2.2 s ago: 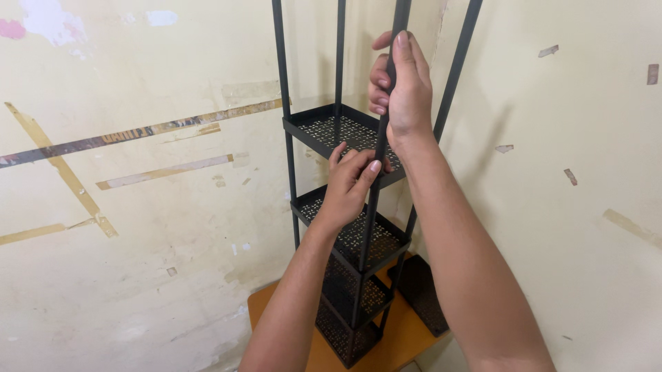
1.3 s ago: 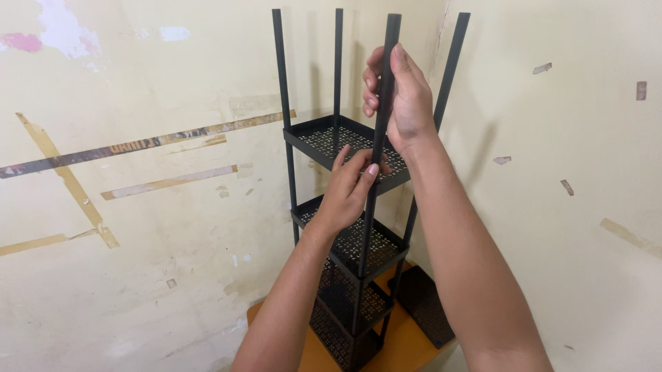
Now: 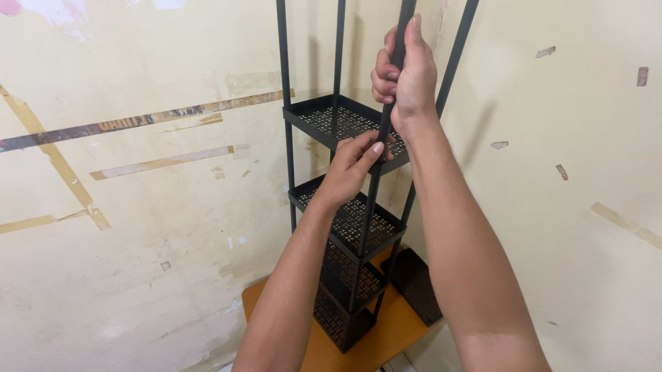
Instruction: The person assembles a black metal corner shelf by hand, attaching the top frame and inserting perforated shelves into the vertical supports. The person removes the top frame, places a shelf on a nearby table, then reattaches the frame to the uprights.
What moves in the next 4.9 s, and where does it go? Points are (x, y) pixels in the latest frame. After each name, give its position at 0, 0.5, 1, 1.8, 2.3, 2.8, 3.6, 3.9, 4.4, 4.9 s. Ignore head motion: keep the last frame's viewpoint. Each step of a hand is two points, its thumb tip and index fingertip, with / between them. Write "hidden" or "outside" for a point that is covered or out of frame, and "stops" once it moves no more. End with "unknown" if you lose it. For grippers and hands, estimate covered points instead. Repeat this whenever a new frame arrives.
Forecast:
left hand: (382, 142)/(393, 140) (379, 145)/(390, 142) (378, 145)/(382, 148) (376, 145)/(379, 135) (376, 147)/(383, 142) (377, 148)/(380, 140) (379, 150)/(384, 142) (378, 147)/(384, 140) (378, 147)/(384, 148) (376, 145)/(385, 148)
right hand: (422, 14)/(392, 48) (418, 28)/(388, 61) (406, 46)/(380, 67) (408, 47)/(383, 79) (409, 47)/(382, 81) (411, 46)/(384, 81) (415, 47)/(385, 76) (410, 44)/(382, 68) (410, 31)/(383, 57) (405, 36)/(376, 44)

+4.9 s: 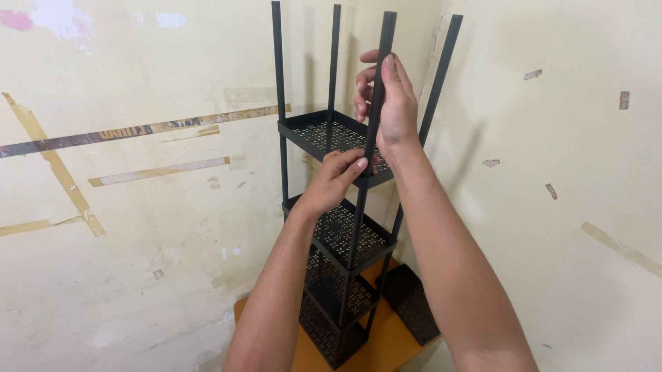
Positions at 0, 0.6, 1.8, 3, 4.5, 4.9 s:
left hand: (366, 159)/(375, 162) (366, 160)/(374, 163) (366, 161)/(373, 159) (367, 159)/(372, 158) (374, 175)/(366, 162) (372, 175)/(364, 165)
right hand: (392, 58)/(365, 64) (395, 54)/(369, 76) (389, 73)/(369, 81) (395, 59)/(368, 74) (396, 58)/(370, 82) (396, 59)/(369, 82)

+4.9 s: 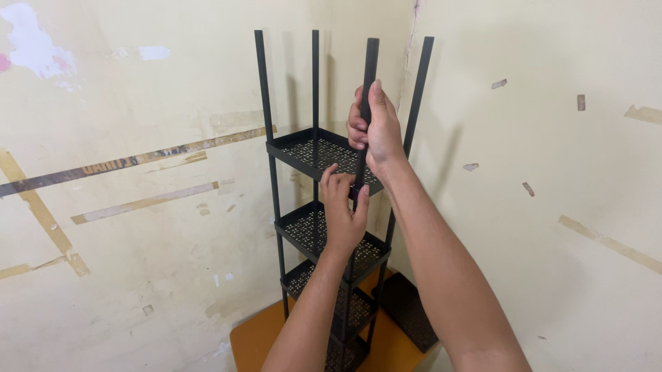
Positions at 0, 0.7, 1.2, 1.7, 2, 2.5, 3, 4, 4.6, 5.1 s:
right hand: (382, 80)/(357, 102) (387, 84)/(364, 111) (380, 88)/(360, 115) (385, 89)/(363, 116) (376, 100)/(353, 115) (380, 98)/(362, 125) (376, 101)/(355, 118) (377, 92)/(356, 109) (385, 64)/(359, 82) (388, 64)/(360, 80)

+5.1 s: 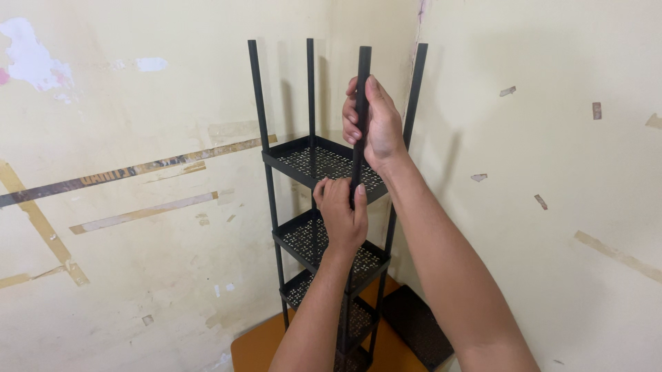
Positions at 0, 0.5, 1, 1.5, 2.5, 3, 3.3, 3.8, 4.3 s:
right hand: (378, 73)/(351, 89) (377, 63)/(353, 85) (377, 63)/(347, 70) (381, 56)/(356, 79) (376, 68)/(350, 80) (379, 72)/(355, 98) (375, 76)/(350, 94) (378, 77)/(355, 99) (369, 92)/(347, 107)

